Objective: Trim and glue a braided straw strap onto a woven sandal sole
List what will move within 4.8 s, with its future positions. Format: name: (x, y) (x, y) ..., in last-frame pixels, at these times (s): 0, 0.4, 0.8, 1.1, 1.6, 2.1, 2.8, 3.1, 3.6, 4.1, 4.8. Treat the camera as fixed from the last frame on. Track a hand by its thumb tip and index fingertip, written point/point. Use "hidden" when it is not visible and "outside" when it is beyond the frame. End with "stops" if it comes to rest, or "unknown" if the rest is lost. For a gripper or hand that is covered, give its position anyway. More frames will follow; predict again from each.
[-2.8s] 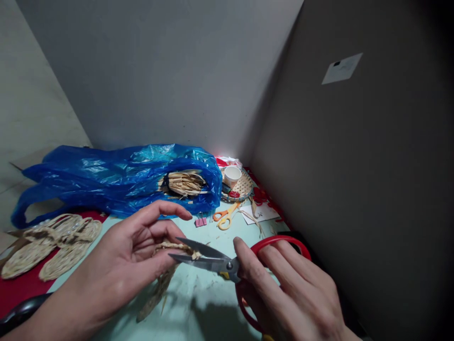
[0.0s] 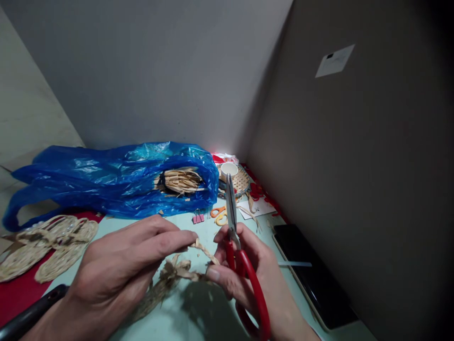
red-handled scissors: (239, 256) (236, 250) (227, 247) (232, 262) (229, 279) (230, 279) (234, 279) (258, 262) (223, 256) (228, 250) (243, 236)
braided straw strap with woven sole: (183, 270) (184, 286) (183, 280) (174, 303) (167, 317) (169, 317) (173, 320) (175, 312) (179, 267) (173, 250) (166, 244)
left hand: (178, 252)/(195, 243) (190, 240)/(185, 267) (194, 245)/(184, 270) (194, 246)/(185, 268) (188, 259)/(181, 270) (196, 255)/(174, 273) (202, 259)/(181, 277) (202, 251)/(187, 268) (189, 235)/(183, 244) (173, 223)/(175, 221) (181, 237)/(177, 237)
right hand: (193, 292)/(217, 247) (193, 281)/(213, 241) (183, 283)/(209, 240) (203, 277)/(214, 252) (234, 282)/(221, 263) (238, 277)/(224, 268) (244, 272)/(233, 263) (248, 260)/(244, 260) (182, 305)/(206, 244) (190, 270)/(210, 229) (210, 241)/(224, 225)

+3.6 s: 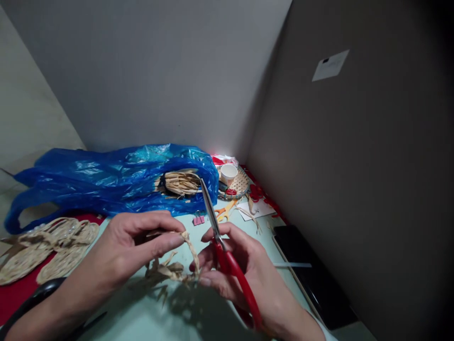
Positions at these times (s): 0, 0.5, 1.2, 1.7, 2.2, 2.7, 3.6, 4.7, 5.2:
red-handled scissors: (223, 256) (229, 250) (243, 236) (223, 239) (218, 234) (234, 241) (227, 275) (240, 251) (225, 232)
braided straw strap with woven sole: (181, 267) (175, 251) (168, 245) (171, 240) (173, 247) (174, 247) (185, 273) (187, 259) (183, 257)
left hand: (190, 236)/(185, 245) (175, 223)/(177, 222) (182, 237)/(179, 238) (182, 238)/(188, 224) (183, 243)/(187, 231) (183, 244)/(178, 234) (186, 266)/(196, 232) (182, 250)/(191, 240) (175, 236)/(195, 227)
right hand: (185, 304)/(207, 245) (191, 270)/(211, 229) (211, 241)/(225, 225) (190, 250)/(205, 222) (177, 249)/(206, 215) (202, 250)/(216, 225) (218, 315)/(222, 279) (211, 273)/(221, 244) (183, 267)/(203, 223)

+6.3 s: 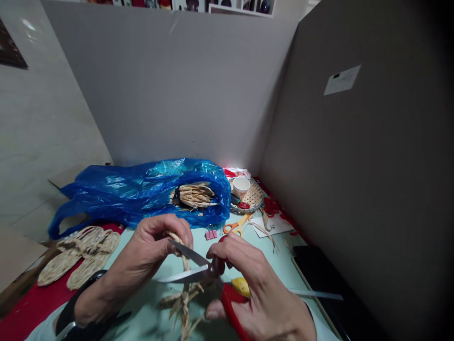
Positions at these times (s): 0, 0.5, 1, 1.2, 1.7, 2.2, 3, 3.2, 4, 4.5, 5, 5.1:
red-handled scissors: (217, 273) (229, 258) (234, 260) (236, 250) (243, 238) (241, 244) (237, 241) (237, 240) (245, 235) (235, 244) (237, 242) (253, 244)
braided straw strap with woven sole: (184, 279) (199, 276) (200, 264) (203, 251) (211, 239) (215, 240) (199, 236) (199, 236) (195, 234) (195, 237) (196, 235) (199, 233)
left hand: (188, 239)/(182, 249) (197, 257)/(204, 259) (194, 248)/(208, 243) (199, 244)/(198, 243) (214, 253)/(213, 251) (217, 246)/(214, 249) (208, 232)/(206, 223) (211, 231)/(207, 226) (206, 226)/(201, 223) (205, 231)/(201, 226) (207, 228)/(202, 226) (207, 228)/(203, 228)
right hand: (198, 306)/(209, 275) (195, 281)/(214, 237) (195, 265)/(225, 227) (201, 252)/(232, 224) (210, 241)/(235, 216) (214, 247)/(231, 221) (230, 252)/(232, 240) (236, 248)/(230, 237) (249, 241)/(238, 231) (243, 242)/(231, 233) (243, 237)/(235, 234) (239, 232)/(237, 231)

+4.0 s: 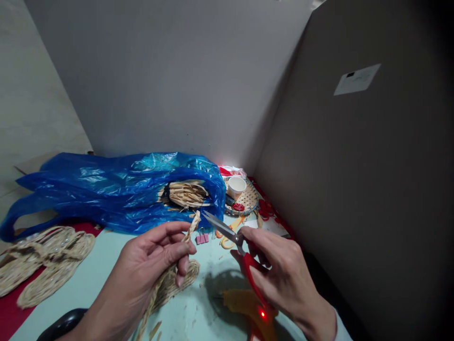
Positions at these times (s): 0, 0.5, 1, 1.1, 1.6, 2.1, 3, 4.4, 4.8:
red-handled scissors: (243, 246) (231, 256) (234, 254) (253, 258) (251, 241) (255, 236) (231, 255) (237, 248) (236, 243)
braided straw strap with woven sole: (184, 246) (185, 250) (186, 248) (190, 245) (211, 269) (209, 250) (191, 247) (184, 247) (180, 238)
left hand: (199, 238)/(193, 231) (198, 243)/(193, 235) (200, 240)/(194, 236) (200, 240)/(195, 237) (223, 281)/(214, 269) (207, 255)/(203, 247) (198, 244)/(193, 239) (197, 234)/(193, 249) (191, 231)/(191, 239)
right hand: (247, 253)/(235, 240) (240, 254)/(227, 242) (241, 249)/(231, 245) (236, 243)/(234, 242) (224, 244)/(237, 229) (235, 234)/(240, 226) (241, 260)/(227, 247) (240, 250)/(236, 236) (251, 253)/(236, 232)

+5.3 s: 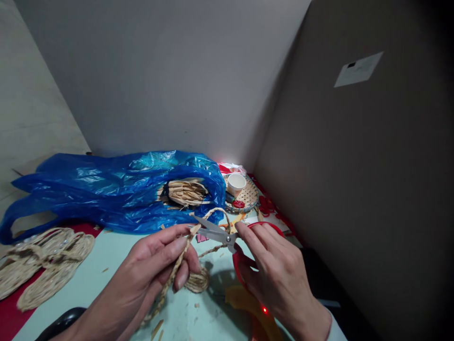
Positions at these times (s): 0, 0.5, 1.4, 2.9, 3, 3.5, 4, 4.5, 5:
red-handled scissors: (236, 242) (234, 245) (260, 241) (230, 255) (230, 251) (229, 256) stops
braided straw strap with woven sole: (187, 246) (192, 243) (214, 254) (189, 257) (186, 255) (187, 246) (193, 249) stops
left hand: (196, 237)/(198, 242) (206, 245)/(202, 249) (216, 261)/(212, 259) (199, 249)/(194, 249) (196, 247)/(192, 243) (191, 248)/(188, 228) (197, 258)/(191, 232) (203, 252)/(201, 234) (199, 252)/(198, 233)
right hand: (244, 245)/(233, 227) (243, 245)/(233, 229) (238, 233)/(237, 233) (242, 262)/(228, 237) (238, 262)/(227, 236) (237, 270)/(227, 233) (232, 267)/(226, 232) (238, 261)/(228, 237) (237, 257)/(226, 240)

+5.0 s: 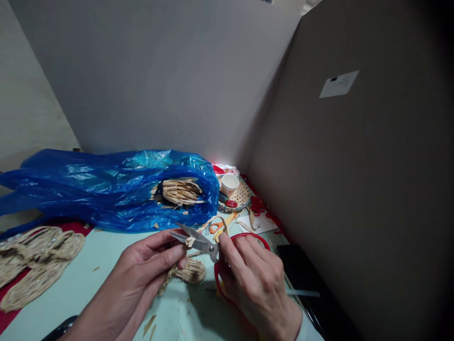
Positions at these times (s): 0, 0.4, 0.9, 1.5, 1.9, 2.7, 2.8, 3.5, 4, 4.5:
red-handled scissors: (219, 252) (226, 246) (247, 237) (248, 254) (234, 272) (232, 266) (232, 267) (254, 237) (263, 229) (263, 231)
braided straw strap with woven sole: (189, 246) (184, 243) (208, 257) (195, 243) (193, 248) (195, 261) (198, 260) (216, 255) (218, 249) (216, 248)
left hand: (193, 247)/(192, 230) (190, 244)/(182, 229) (204, 254)/(203, 254) (197, 245)/(194, 244) (194, 250)/(196, 242) (202, 251)/(203, 257) unknown
right hand: (229, 252)/(218, 236) (234, 245)/(223, 239) (221, 238)/(229, 237) (228, 246)/(229, 237) (240, 285)/(229, 263) (248, 272)/(228, 256) (246, 268)/(227, 260) (234, 234)/(238, 226) (247, 224)/(250, 220) (240, 230)/(248, 226)

